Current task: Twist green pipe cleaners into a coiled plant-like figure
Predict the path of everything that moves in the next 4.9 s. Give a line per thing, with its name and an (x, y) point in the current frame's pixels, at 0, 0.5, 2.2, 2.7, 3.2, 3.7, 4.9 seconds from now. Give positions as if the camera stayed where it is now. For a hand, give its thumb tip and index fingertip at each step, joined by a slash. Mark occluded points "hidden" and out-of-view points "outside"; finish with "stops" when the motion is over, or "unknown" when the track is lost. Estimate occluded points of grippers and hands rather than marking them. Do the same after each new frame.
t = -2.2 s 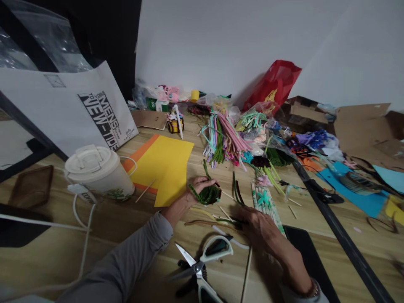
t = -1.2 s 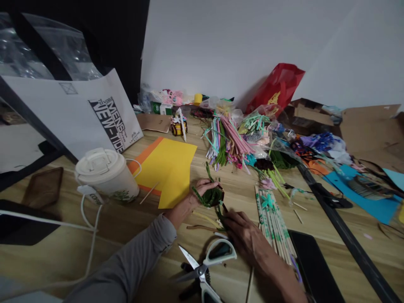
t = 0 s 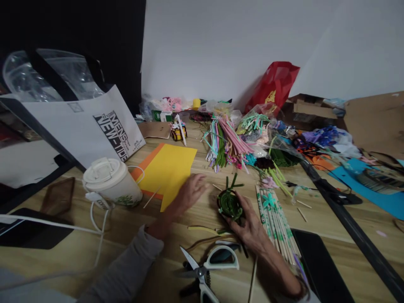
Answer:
coiled green pipe cleaner figure: (230, 205) (245, 200) (245, 198) (242, 199) (233, 211) (226, 220) (221, 216)
short wooden stick: (151, 198) hidden hidden (205, 190) (205, 202) hidden hidden
short wooden stick: (217, 187) (217, 187) (217, 187) (219, 190) (226, 195) (235, 201) (231, 209)
left hand: (206, 187)/(207, 179) (159, 189)/(159, 191) (215, 188)/(218, 187) (223, 190)/(224, 189) (228, 195)/(227, 194) (235, 205)/(233, 203) (228, 197)/(231, 192)
right hand: (230, 217)/(236, 191) (245, 213)/(252, 188) (244, 208)/(250, 189) (242, 213)/(248, 191) (237, 232)/(237, 196) (242, 205)/(237, 196) (228, 220)/(229, 214)

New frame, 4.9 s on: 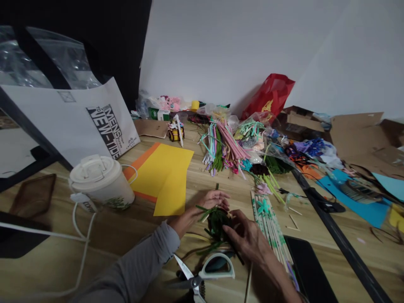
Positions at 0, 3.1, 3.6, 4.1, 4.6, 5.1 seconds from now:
coiled green pipe cleaner figure: (218, 222) hidden hidden (226, 210) (236, 230) (228, 230)
short wooden stick: (229, 215) hidden hidden hidden hidden (245, 202)
right hand: (226, 227)/(227, 220) (221, 227)/(218, 220) (225, 225)/(224, 227) (250, 217)/(248, 217) (240, 208)/(239, 208) (242, 206)/(243, 210)

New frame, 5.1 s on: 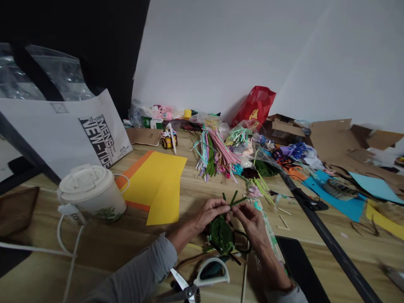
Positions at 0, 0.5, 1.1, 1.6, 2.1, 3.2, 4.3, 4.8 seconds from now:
coiled green pipe cleaner figure: (222, 233) (219, 233) (217, 238) (223, 238) (218, 233) (225, 239) (220, 234) (215, 240)
left hand: (230, 208)/(231, 213) (228, 208)/(229, 214) (229, 214)/(231, 220) (232, 214)/(232, 220) (229, 210)/(229, 214) (234, 211)/(232, 217) (231, 209)/(226, 218) (233, 218)/(231, 225)
right hand: (233, 208)/(235, 212) (234, 210)/(229, 207) (233, 214)/(233, 217) (232, 211)/(237, 211) (238, 209)/(238, 199) (234, 208)/(235, 211) (233, 209)/(233, 210) (236, 221)/(235, 216)

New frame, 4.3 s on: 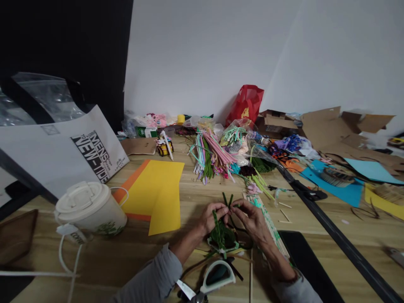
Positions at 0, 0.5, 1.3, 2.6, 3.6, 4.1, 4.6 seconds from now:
coiled green pipe cleaner figure: (222, 236) (217, 243) (222, 242) (217, 245) stops
left hand: (230, 210)/(226, 219) (233, 218)/(232, 225) (232, 213)/(232, 216) (233, 215)/(233, 222) (235, 213)/(235, 220) (239, 218)/(236, 222) (235, 211)/(233, 219)
right hand: (232, 209)/(232, 210) (236, 221)/(235, 217) (231, 208)/(234, 214) (236, 213)/(237, 218) (238, 217)/(236, 211) (237, 216)/(242, 216) (236, 206)/(238, 214)

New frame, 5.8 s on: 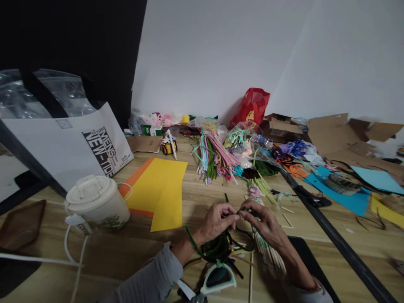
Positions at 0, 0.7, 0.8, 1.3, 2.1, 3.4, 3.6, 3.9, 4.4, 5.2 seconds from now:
coiled green pipe cleaner figure: (216, 247) (215, 246) (214, 246) (216, 250) (219, 259) (211, 248) (209, 248) (214, 258) (211, 247) (213, 254)
left hand: (240, 218)/(237, 221) (236, 210)/(235, 217) (236, 209)/(235, 218) (240, 217)/(240, 224) (236, 218)/(239, 222) (238, 217)/(236, 222) (238, 218)/(236, 222) (235, 221)/(238, 226) (236, 209)/(235, 218) (239, 217)/(238, 224)
right hand: (241, 213)/(242, 217) (240, 211)/(241, 210) (241, 215)/(238, 202) (244, 221)/(242, 216) (238, 211)/(242, 216) (242, 217)/(237, 218) (241, 217)/(240, 221) (239, 214)/(242, 222) (242, 215)/(240, 211) (241, 211)/(242, 218)

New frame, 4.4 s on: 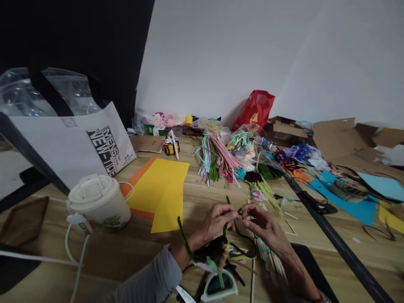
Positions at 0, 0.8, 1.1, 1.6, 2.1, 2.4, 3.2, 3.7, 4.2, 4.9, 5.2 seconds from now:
coiled green pipe cleaner figure: (213, 252) (215, 259) (214, 257) (213, 255) (220, 248) (220, 247) (226, 246) (235, 238) (231, 229) (229, 234) (231, 230)
left hand: (239, 214)/(237, 223) (242, 222)/(241, 228) (241, 218)/(240, 226) (243, 219)/(240, 225) (242, 227)/(248, 238) (243, 234)/(243, 241) (239, 226)/(240, 228) (240, 224)/(237, 217) (234, 215)/(234, 213) (231, 218)/(235, 218) (233, 216)/(234, 214)
right hand: (244, 220)/(243, 216) (244, 216)/(244, 222) (246, 212)/(244, 215) (244, 217)/(244, 223) (251, 215)/(250, 221) (250, 214)/(251, 220) (253, 206)/(250, 211) (243, 212)/(241, 217) (241, 212)/(242, 217) (238, 224)/(231, 222) (239, 216)/(235, 217)

